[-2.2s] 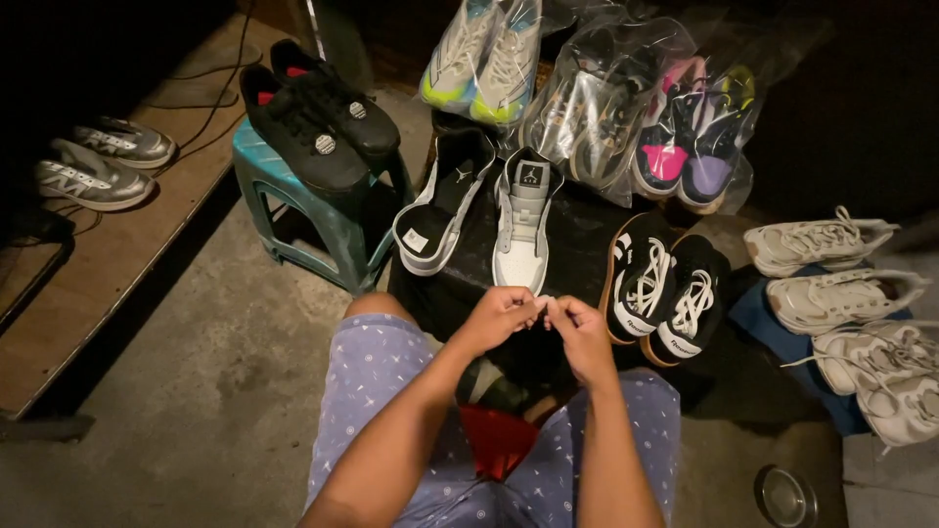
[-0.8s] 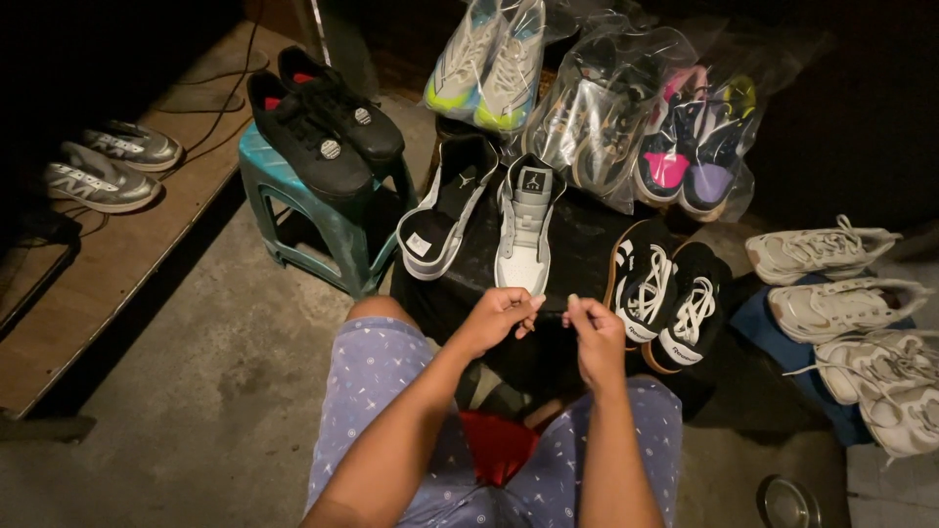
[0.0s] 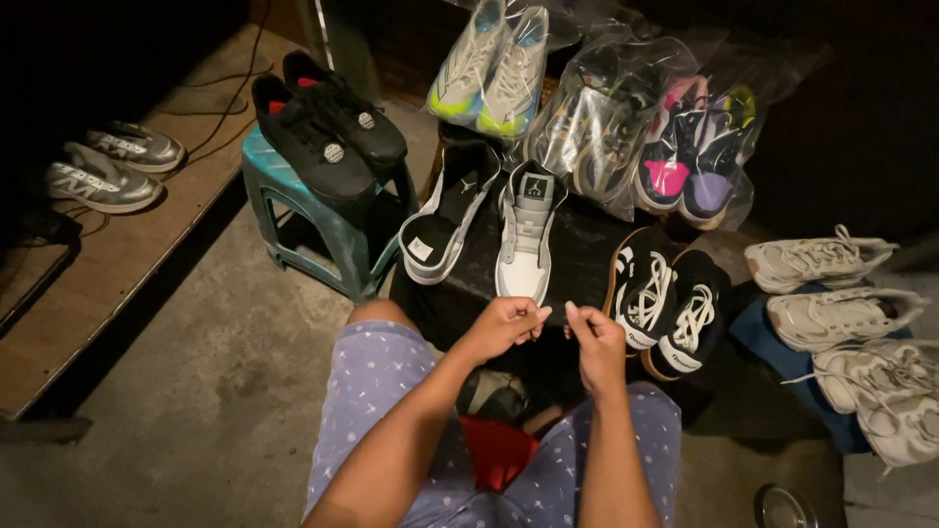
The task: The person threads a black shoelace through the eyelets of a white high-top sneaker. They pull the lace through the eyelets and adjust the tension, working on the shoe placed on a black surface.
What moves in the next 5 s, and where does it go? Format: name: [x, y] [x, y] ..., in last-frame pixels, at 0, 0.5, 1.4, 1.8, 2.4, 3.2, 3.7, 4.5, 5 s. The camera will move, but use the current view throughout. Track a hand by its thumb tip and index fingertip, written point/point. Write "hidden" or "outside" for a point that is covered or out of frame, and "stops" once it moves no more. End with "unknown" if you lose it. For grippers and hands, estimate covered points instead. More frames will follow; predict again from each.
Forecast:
right hand: [573, 306]/[568, 325] [565, 306]/[563, 328] [563, 307]/[556, 323] [571, 306]/[564, 324] [567, 311]/[562, 327] [570, 310]/[564, 328] [582, 307]/[576, 325] [583, 301]/[576, 318] [589, 297]/[581, 312]

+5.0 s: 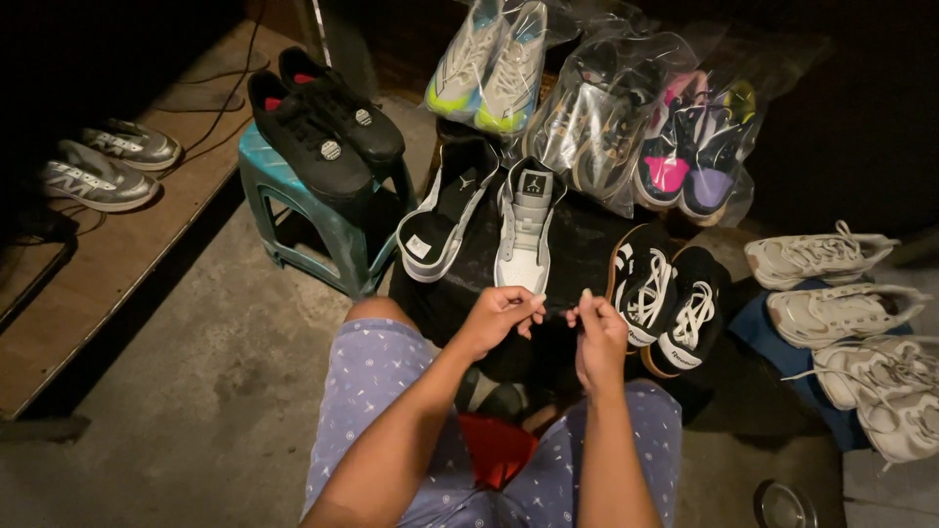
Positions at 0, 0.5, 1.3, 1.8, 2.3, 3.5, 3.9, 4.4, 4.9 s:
black shoelace: [562, 305] [561, 292] [557, 299] [559, 302] [556, 306] [542, 291] [535, 292] stops
left hand: [542, 299]/[543, 310] [547, 283]/[546, 291] [542, 290]/[543, 301] [542, 295]/[541, 306] [545, 301]/[543, 312] [546, 292]/[549, 296] [541, 286]/[541, 288] [535, 281]/[532, 281] [524, 271]/[523, 271]
right hand: [588, 295]/[579, 310] [588, 280]/[577, 296] [581, 289]/[569, 304] [587, 290]/[577, 307] [569, 298]/[555, 309] [558, 293]/[546, 308] [542, 296]/[534, 305] [544, 300]/[539, 309] [546, 301]/[540, 311]

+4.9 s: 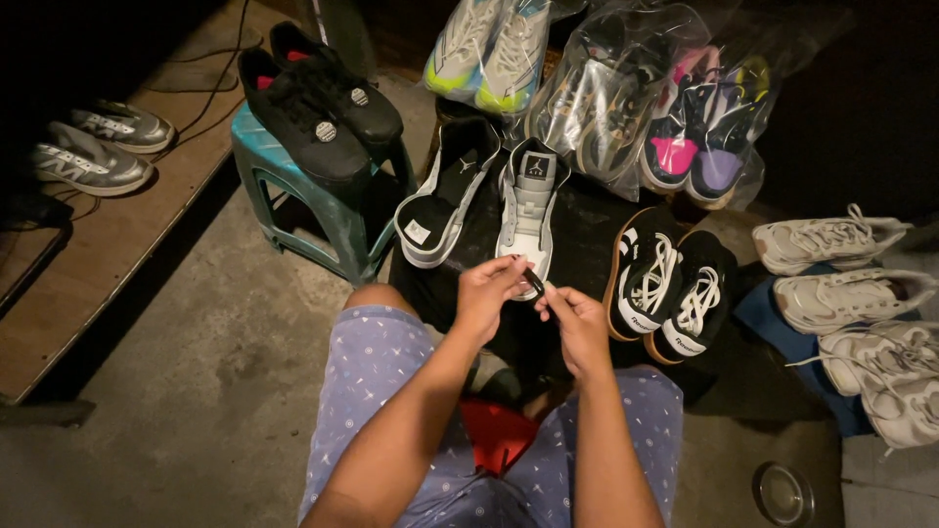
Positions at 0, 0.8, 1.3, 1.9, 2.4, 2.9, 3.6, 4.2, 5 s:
black shoelace: [534, 282] [527, 275] [535, 268] [522, 273] [525, 265] [538, 278] [539, 279] [526, 273] [527, 269]
left hand: [525, 258]/[524, 258] [541, 275]/[548, 279] [515, 252]/[525, 259] [493, 234]/[510, 237] [540, 270]/[552, 275] [533, 260]/[540, 282] [527, 259]/[533, 282] [492, 234]/[507, 238] [498, 243]/[517, 242]

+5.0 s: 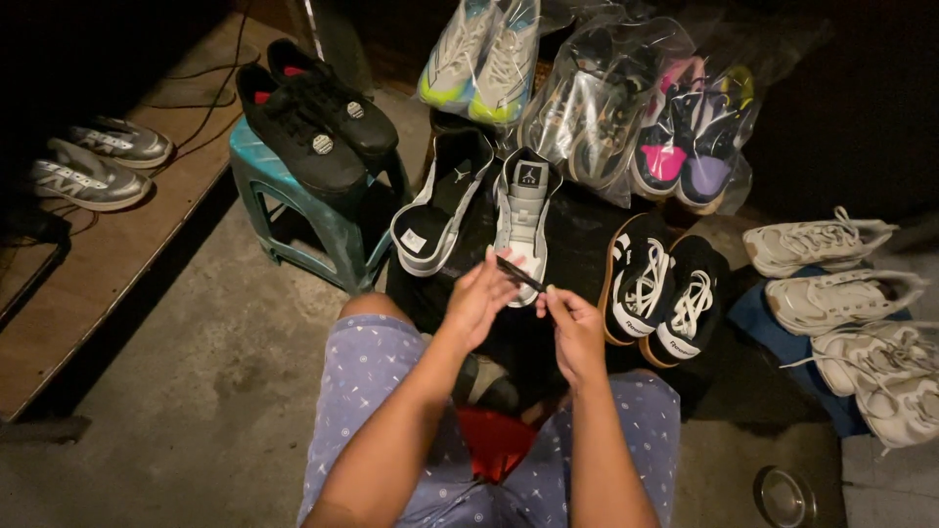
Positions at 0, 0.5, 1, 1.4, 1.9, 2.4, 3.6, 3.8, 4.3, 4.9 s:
left hand: [492, 249]/[511, 248] [516, 266]/[527, 268] [533, 282]/[539, 292] [514, 265]/[527, 271] [483, 243]/[497, 250] [492, 240]/[503, 245] [500, 244]/[508, 254] [498, 245]/[510, 254] [501, 241]/[511, 250] [474, 232]/[487, 241]
right hand: [550, 290]/[542, 293] [533, 295]/[526, 300] [542, 288]/[534, 291] [530, 296]/[524, 300] [549, 296]/[539, 299] [559, 293]/[551, 296] [536, 292]/[528, 297] [536, 293]/[528, 295] [555, 285]/[553, 274] [635, 276]/[648, 259]

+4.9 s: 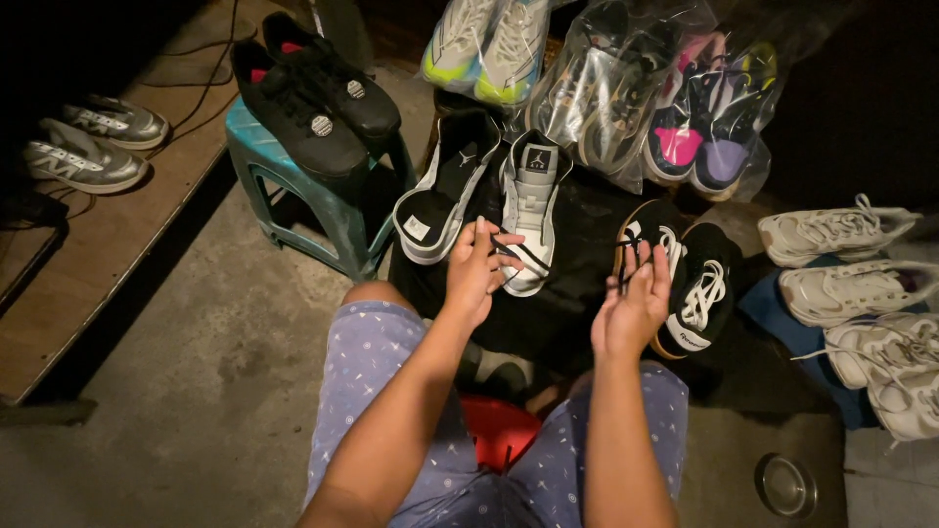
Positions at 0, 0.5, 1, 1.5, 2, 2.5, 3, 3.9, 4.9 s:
black shoelace: [540, 267] [539, 256] [559, 262] [542, 200] [533, 200] [547, 252] [543, 221] [533, 196] [543, 218]
left hand: [480, 221]/[493, 230] [501, 223]/[513, 237] [581, 237]/[569, 265] [493, 156]/[477, 186] [428, 158]/[426, 193] [545, 215]/[566, 202] [520, 184]/[491, 213] [417, 139]/[430, 177] [527, 145]/[533, 154]
right hand: [646, 268]/[660, 250] [590, 259]/[620, 227] [602, 220]/[544, 199] [605, 211]/[602, 249] [631, 199]/[621, 235] [560, 227]/[552, 252] [588, 227]/[581, 252] [664, 220]/[653, 244] [606, 208]/[592, 218]

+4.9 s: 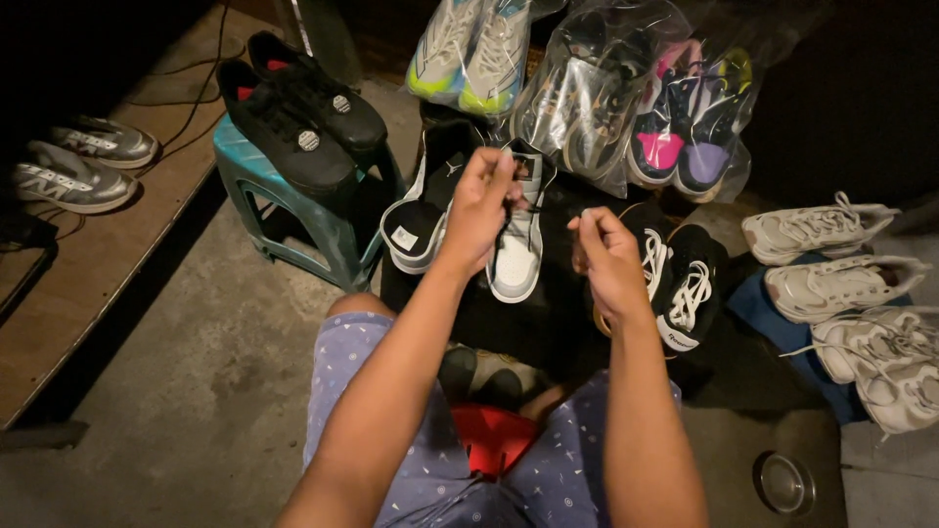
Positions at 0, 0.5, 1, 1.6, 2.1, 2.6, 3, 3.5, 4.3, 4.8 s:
black shoelace: [525, 227] [518, 197] [518, 237] [535, 275] [543, 275] [545, 273] [539, 275] [539, 281] [541, 295] [539, 290]
left hand: [506, 157]/[513, 166] [526, 80]/[521, 103] [484, 207]/[475, 202] [531, 261]/[533, 275] [529, 265]/[533, 278] [531, 272]/[538, 278] [538, 280]/[538, 274] [526, 286]/[526, 275] [526, 308]/[529, 300] [512, 301]/[518, 296]
right hand: [587, 215]/[574, 226] [578, 221]/[564, 230] [553, 246]/[546, 245] [530, 268]/[532, 267] [555, 263]/[559, 267] [563, 262]/[565, 267] [544, 269]/[552, 271] [556, 273]/[555, 277] [574, 272]/[576, 276] [583, 272]/[584, 267]

